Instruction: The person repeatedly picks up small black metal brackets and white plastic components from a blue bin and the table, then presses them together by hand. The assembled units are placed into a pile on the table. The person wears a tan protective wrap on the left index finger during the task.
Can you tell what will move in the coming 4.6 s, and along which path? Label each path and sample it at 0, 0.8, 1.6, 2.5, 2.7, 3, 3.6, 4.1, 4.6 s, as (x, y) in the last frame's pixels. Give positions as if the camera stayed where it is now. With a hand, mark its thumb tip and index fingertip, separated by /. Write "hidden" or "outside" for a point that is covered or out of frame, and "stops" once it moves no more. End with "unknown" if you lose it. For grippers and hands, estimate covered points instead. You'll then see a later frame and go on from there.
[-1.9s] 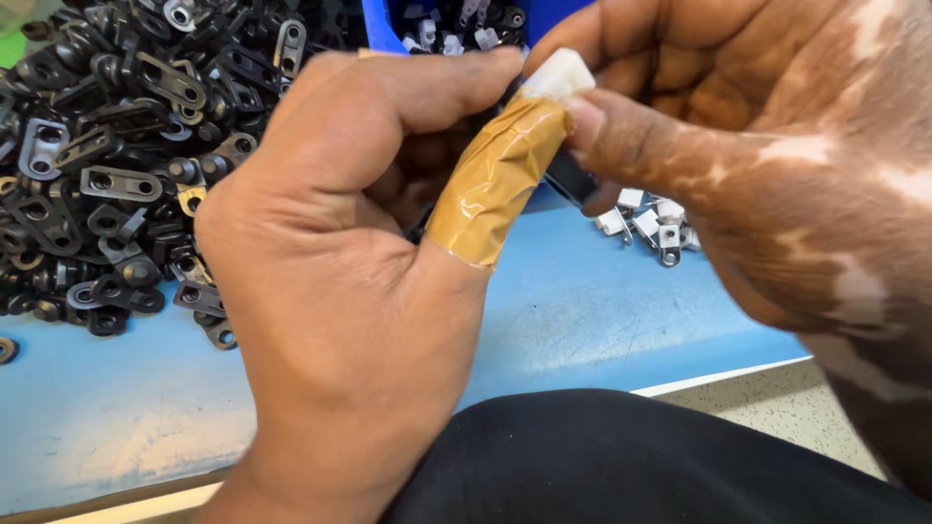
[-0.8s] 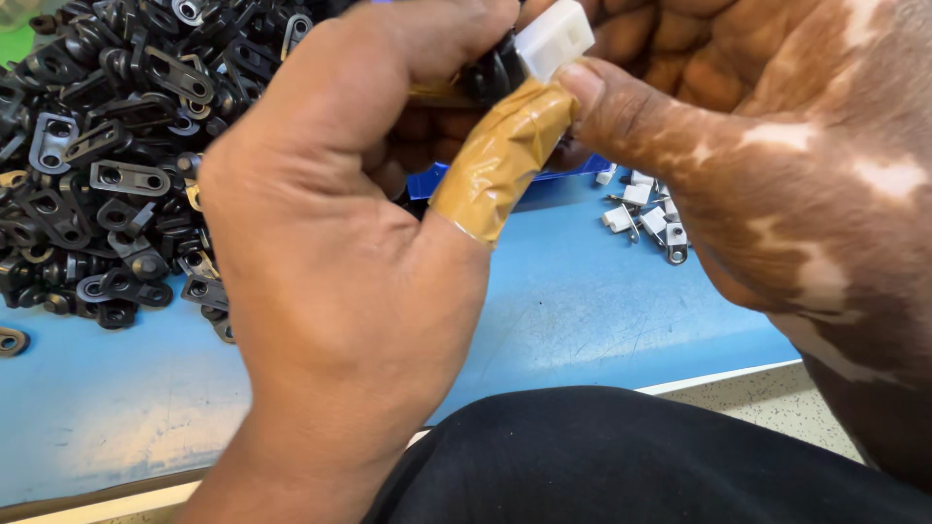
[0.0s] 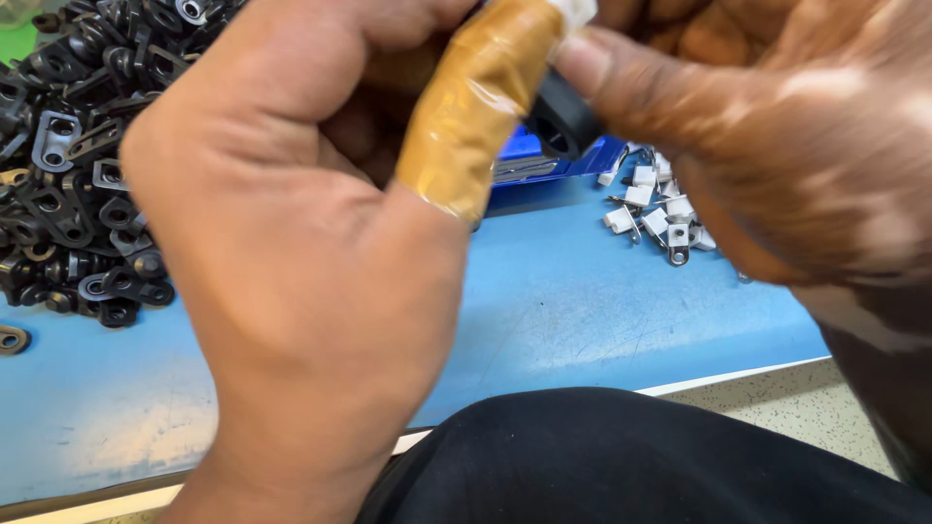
white plastic connector with metal tab: (577, 12) (550, 95) (722, 38) (654, 141) (674, 132) (658, 122) (455, 332) (385, 405) (385, 405)
black oblong bracket: (559, 114) (506, 182) (590, 69) (608, 118) (680, 65) (633, 89) (457, 309) (394, 387) (394, 387)
left hand: (475, 41)/(477, 11) outside (530, 81)/(504, 21) (559, 126)/(553, 49) (608, 102)/(600, 25) (572, 121)/(578, 39) (449, 300)/(433, 257) (305, 379)/(302, 335) (410, 301)/(365, 237)
right hand: (575, 52)/(554, 32) (534, 151)/(582, 58) (658, 84)/(662, 65) (615, 173)/(666, 88) (618, 184)/(710, 76) (610, 188)/(695, 103) (720, 178)/(742, 162) (429, 411)/(387, 360) (502, 96)/(503, 45)

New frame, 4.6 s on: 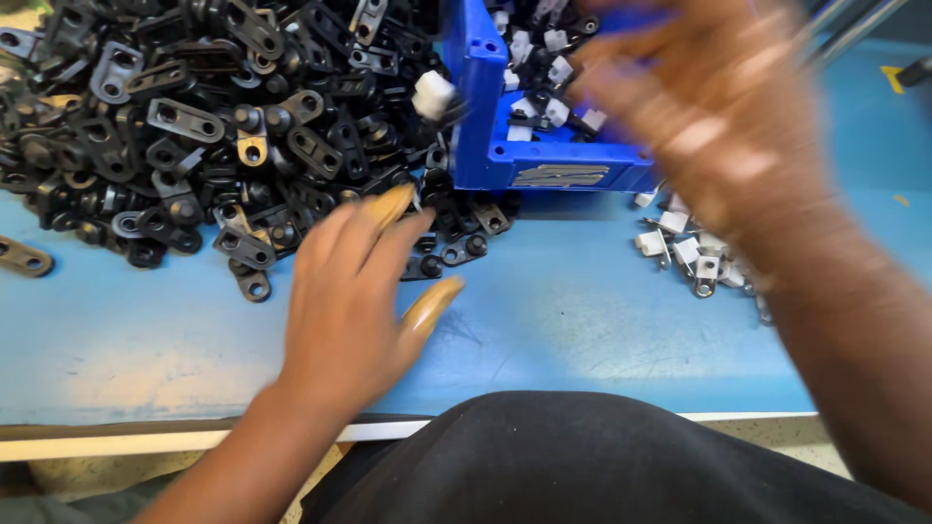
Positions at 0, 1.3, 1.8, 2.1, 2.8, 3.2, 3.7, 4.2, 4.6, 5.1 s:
bunch of white plastic connectors: (693, 245) (693, 245) (693, 245) (693, 245) (693, 245) (693, 245) (686, 247) (667, 288) (667, 288) (621, 268)
bunch of black brackets: hidden (389, 268) (389, 268) (389, 268) (359, 273) (430, 273) (401, 236) stops
right hand: (590, 97)/(597, 46) (435, 301)/(445, 223) (422, 273)/(437, 199) (475, 290)/(469, 236) (360, 233)/(375, 183) (602, 248)/(597, 223) (661, 247)/(700, 209) (657, 166)/(661, 138) (717, 260)/(695, 224) (613, 283)/(657, 227)

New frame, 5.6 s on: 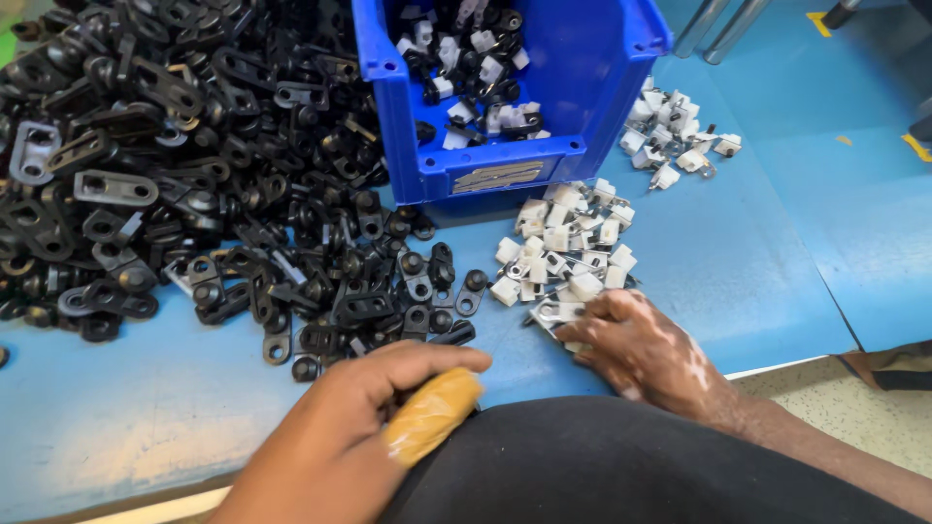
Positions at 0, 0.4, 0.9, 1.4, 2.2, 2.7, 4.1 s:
white plastic connector with metal tab: hidden (602, 255) (553, 201) (556, 125) (607, 130) (609, 141) (573, 275)
black oblong bracket: (440, 257) (460, 232) (489, 194) (551, 191) (549, 193) hidden (548, 275)
left hand: (455, 410)/(485, 383) (464, 284)/(478, 278) (460, 197)/(512, 223) (532, 190)/(523, 112) (544, 122)/(527, 101) (515, 109)/(494, 53) (474, 290)/(459, 252)
right hand: (587, 361)/(564, 341) (609, 264)/(598, 233) (575, 221)/(569, 168) (564, 144)/(543, 114) (581, 152)/(626, 100) (545, 151)/(569, 133) (547, 290)/(540, 205)

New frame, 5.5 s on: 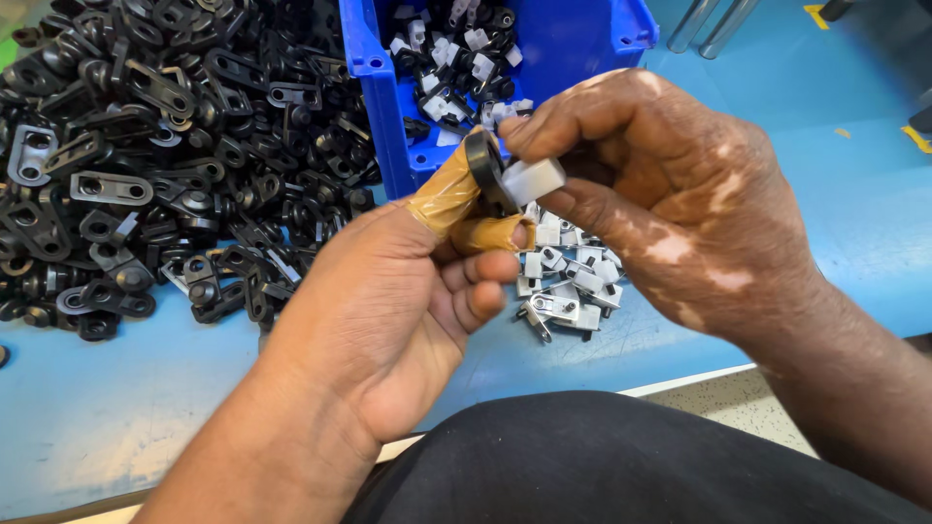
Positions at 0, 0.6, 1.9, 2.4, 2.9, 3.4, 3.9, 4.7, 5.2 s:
white plastic connector with metal tab: (533, 180) (538, 134) (643, 98) (530, 160) (507, 183) (529, 163) hidden hidden hidden
black oblong bracket: (489, 172) (511, 193) hidden (513, 114) (480, 197) (508, 142) hidden hidden hidden
white plastic connector with metal tab: hidden hidden hidden hidden hidden hidden hidden (522, 163) (513, 96)
black oblong bracket: hidden hidden hidden hidden hidden hidden hidden (473, 160) (514, 174)
left hand: (460, 168)/(502, 190) (479, 140)/(487, 123) (521, 126)/(497, 66) (474, 141)/(476, 102) (511, 98)/(496, 79) (465, 180)/(457, 134) (456, 275)/(459, 254) (438, 144)/(497, 171) (533, 83)/outside
right hand: (550, 201)/(550, 143) (530, 176)/(562, 96) (572, 110)/(592, 93) (511, 207)/(556, 133) (487, 227)/(547, 130) (489, 219)/(552, 122) (500, 289)/(492, 251) (537, 180)/(536, 129) (513, 117)/(504, 86)

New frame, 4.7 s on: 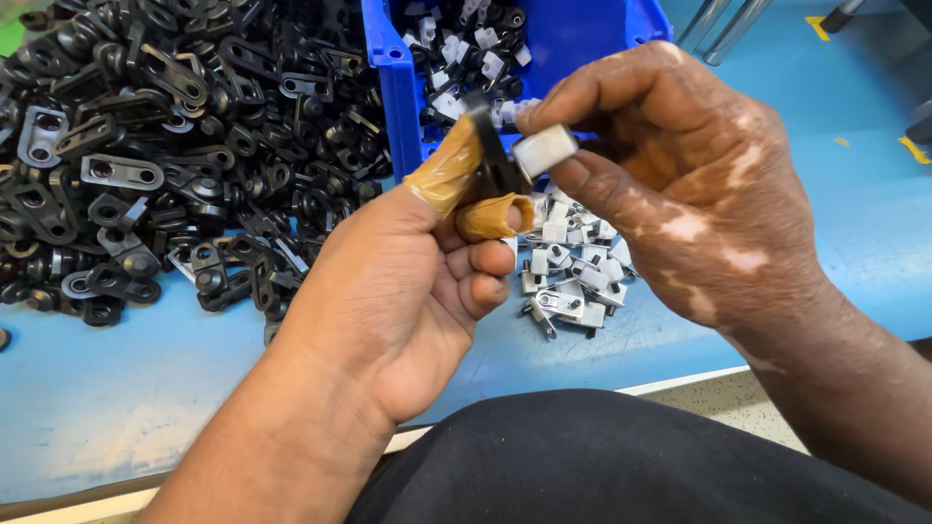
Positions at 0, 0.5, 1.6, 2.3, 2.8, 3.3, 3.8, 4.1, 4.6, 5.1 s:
white plastic connector with metal tab: (543, 151) (541, 82) (610, 44) (664, 22) outside (546, 85) (582, 109) (578, 121) (573, 120) (504, 153)
black oblong bracket: (492, 148) (541, 159) (542, 125) (536, 65) (532, 14) (500, 107) (600, 33) (556, 89) (562, 58) (490, 104)
left hand: (458, 131)/(514, 161) (571, 65)/outside (511, 71)/(510, 55) (516, 3)/outside outside outside (521, 93)/(515, 28) (483, 106)/(484, 50) (477, 216)/(513, 187) (433, 197)/(498, 182)
right hand: (557, 169)/(559, 118) (542, 102)/(531, 73) (573, 88)/(604, 43) (600, 67)/(604, 76) (582, 41)/(590, 2) (530, 109)/(577, 39) (543, 187)/(641, 85) (549, 191)/(630, 100) (527, 194)/(606, 106) (477, 197)/(545, 126)

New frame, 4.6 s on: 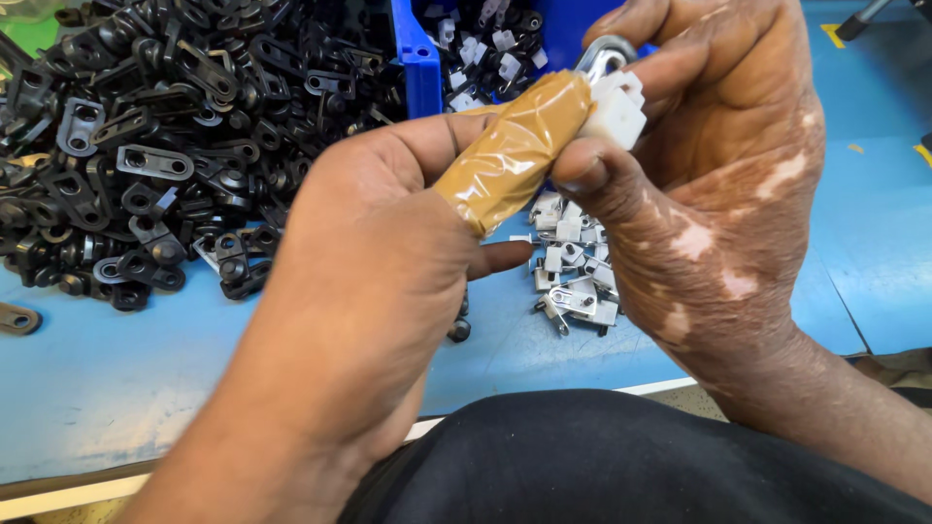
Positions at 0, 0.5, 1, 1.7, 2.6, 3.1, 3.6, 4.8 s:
white plastic connector with metal tab: (613, 111) (544, 143) (569, 277) hidden hidden hidden hidden hidden
black oblong bracket: (603, 55) (532, 98) (533, 266) hidden hidden hidden hidden hidden
white plastic connector with metal tab: hidden hidden hidden (552, 183) (577, 134) (580, 83) (649, 38) (678, 40)
black oblong bracket: hidden hidden hidden (475, 208) (531, 133) (553, 139) (611, 45) (605, 12)
left hand: (514, 202)/(547, 177) (474, 184)/(533, 171) (452, 160)/(470, 205) (464, 188)/(478, 193) (484, 143)/(521, 166) (528, 113)/(517, 59) (554, 121)/(544, 63) (596, 1)/outside
right hand: (572, 176)/(641, 100) (518, 183)/(582, 119) (582, 284)/(560, 232) (547, 214)/(545, 182) (584, 147)/(583, 81) (580, 125)/(605, 53) (619, 87)/(663, 54) (620, 69)/(647, 24)

